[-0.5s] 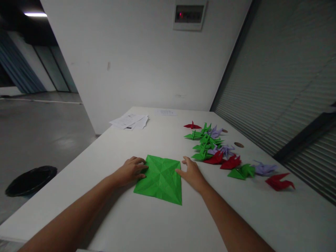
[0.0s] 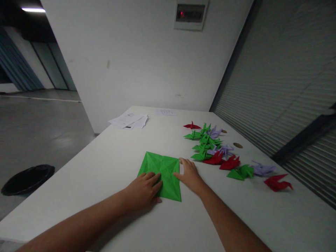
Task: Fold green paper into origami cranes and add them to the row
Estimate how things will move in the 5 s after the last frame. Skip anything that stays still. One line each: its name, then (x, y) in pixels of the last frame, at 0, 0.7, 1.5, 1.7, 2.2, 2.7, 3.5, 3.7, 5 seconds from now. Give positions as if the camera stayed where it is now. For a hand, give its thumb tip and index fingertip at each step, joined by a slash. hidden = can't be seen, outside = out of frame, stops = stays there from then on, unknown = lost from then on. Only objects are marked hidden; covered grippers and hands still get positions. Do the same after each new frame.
green origami paper: (161, 174) (162, 175) (161, 177) (160, 178) (157, 180) (152, 180) (152, 187) (154, 185) (157, 177)
left hand: (161, 203)/(163, 183) (153, 204)/(161, 183) (154, 208)/(163, 183) (154, 208)/(163, 183) (154, 208)/(161, 187) (137, 178)/(142, 181) (149, 181)/(155, 168) (150, 181)/(152, 167) (140, 186)/(144, 173)
right hand: (176, 173)/(178, 159) (185, 151)/(176, 160) (183, 157)/(161, 162) (174, 167)/(158, 164) (159, 186)/(155, 166) (153, 200)/(154, 172) (151, 208)/(151, 175) (154, 206)/(154, 175) (172, 193)/(169, 163)

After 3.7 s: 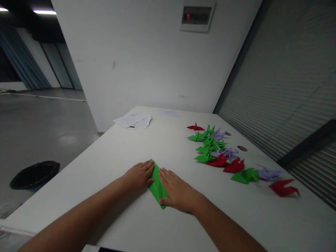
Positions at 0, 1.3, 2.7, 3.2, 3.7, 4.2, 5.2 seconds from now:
green origami paper: (158, 185) (161, 178) (161, 182) (163, 178) (165, 180) (167, 179) (164, 178)
left hand: (154, 181)/(156, 167) (144, 185)/(149, 173) (142, 163)/(144, 164) (151, 183)/(156, 172) (153, 197)/(163, 178) (157, 200)/(164, 176) (155, 199)/(166, 171)
right hand: (158, 205)/(158, 175) (176, 194)/(173, 164) (176, 171)/(175, 161) (176, 170)/(177, 161) (179, 166)/(180, 167) (182, 167)/(178, 170) (177, 167)/(172, 163)

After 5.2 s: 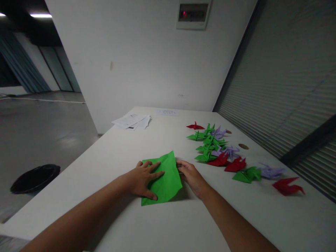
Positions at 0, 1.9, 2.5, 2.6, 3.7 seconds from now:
green origami paper: (163, 179) (158, 181) (151, 182) (150, 182) (160, 175)
left hand: (155, 201)/(165, 172) (152, 204)/(162, 188) (144, 189)/(151, 186) (140, 186)/(147, 187) (155, 195)/(163, 191)

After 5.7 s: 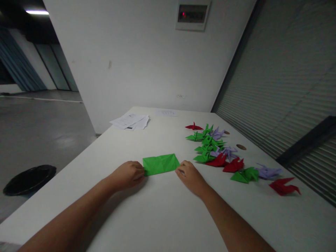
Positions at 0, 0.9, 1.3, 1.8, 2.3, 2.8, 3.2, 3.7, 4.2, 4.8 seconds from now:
green origami paper: (161, 165) (160, 165) (160, 166) (159, 175) (159, 174) (159, 175) (159, 171) stops
left hand: (143, 177)/(143, 178) (146, 173)/(144, 155) (141, 173)/(143, 170) (139, 176)/(144, 177) (139, 173)/(143, 175) (140, 169)/(141, 169) (145, 169)/(143, 160) (145, 168)/(147, 162) stops
right hand: (177, 170)/(176, 172) (176, 171)/(175, 164) (180, 175)/(175, 174) (183, 175)/(175, 170) (176, 169)/(177, 157) (175, 176)/(172, 167) (174, 171)/(180, 163) (174, 169)/(176, 160) (173, 170)/(172, 165) (175, 170)/(175, 167)

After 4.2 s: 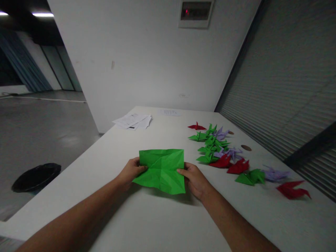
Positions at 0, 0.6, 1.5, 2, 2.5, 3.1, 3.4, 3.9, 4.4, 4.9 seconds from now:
left hand: (148, 168)/(150, 162) (148, 169)/(149, 162) (149, 168)/(150, 162) (151, 170)/(152, 163) (150, 174)/(147, 153) (150, 176)/(151, 166) (151, 177)/(151, 168) (151, 177)/(151, 173) (154, 182)/(153, 174) (152, 179)/(154, 178)
right hand: (176, 170)/(175, 166) (178, 171)/(177, 168) (176, 174)/(175, 166) (174, 177)/(173, 173) (177, 172)/(176, 167) (175, 171)/(174, 165) (174, 174)/(173, 169) (172, 175)/(173, 172) stops

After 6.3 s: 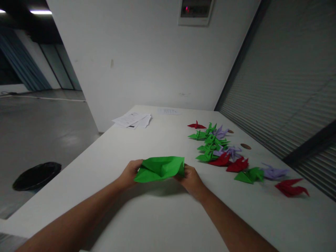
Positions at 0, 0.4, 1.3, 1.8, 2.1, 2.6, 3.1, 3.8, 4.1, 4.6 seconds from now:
green origami paper: (161, 169) (164, 167) (165, 185) (162, 175) (161, 164) (162, 170) (162, 173) (160, 178) (161, 180) (163, 174)
left hand: (151, 175)/(151, 171) (149, 170)/(148, 164) (156, 175)/(155, 169) (151, 168)/(150, 165) (148, 166)/(148, 159) (152, 170)/(152, 168) (147, 177)/(154, 173) (145, 180)/(149, 185) (146, 183)/(157, 180) (151, 172)/(155, 155)
right hand: (172, 174)/(171, 176) (178, 172)/(180, 158) (172, 187)/(166, 180) (174, 177)/(178, 157) (174, 174)/(173, 164) (171, 174)/(171, 174) (174, 176)/(174, 175) (173, 178)/(173, 180) (171, 178)/(171, 181) (171, 176)/(171, 178)

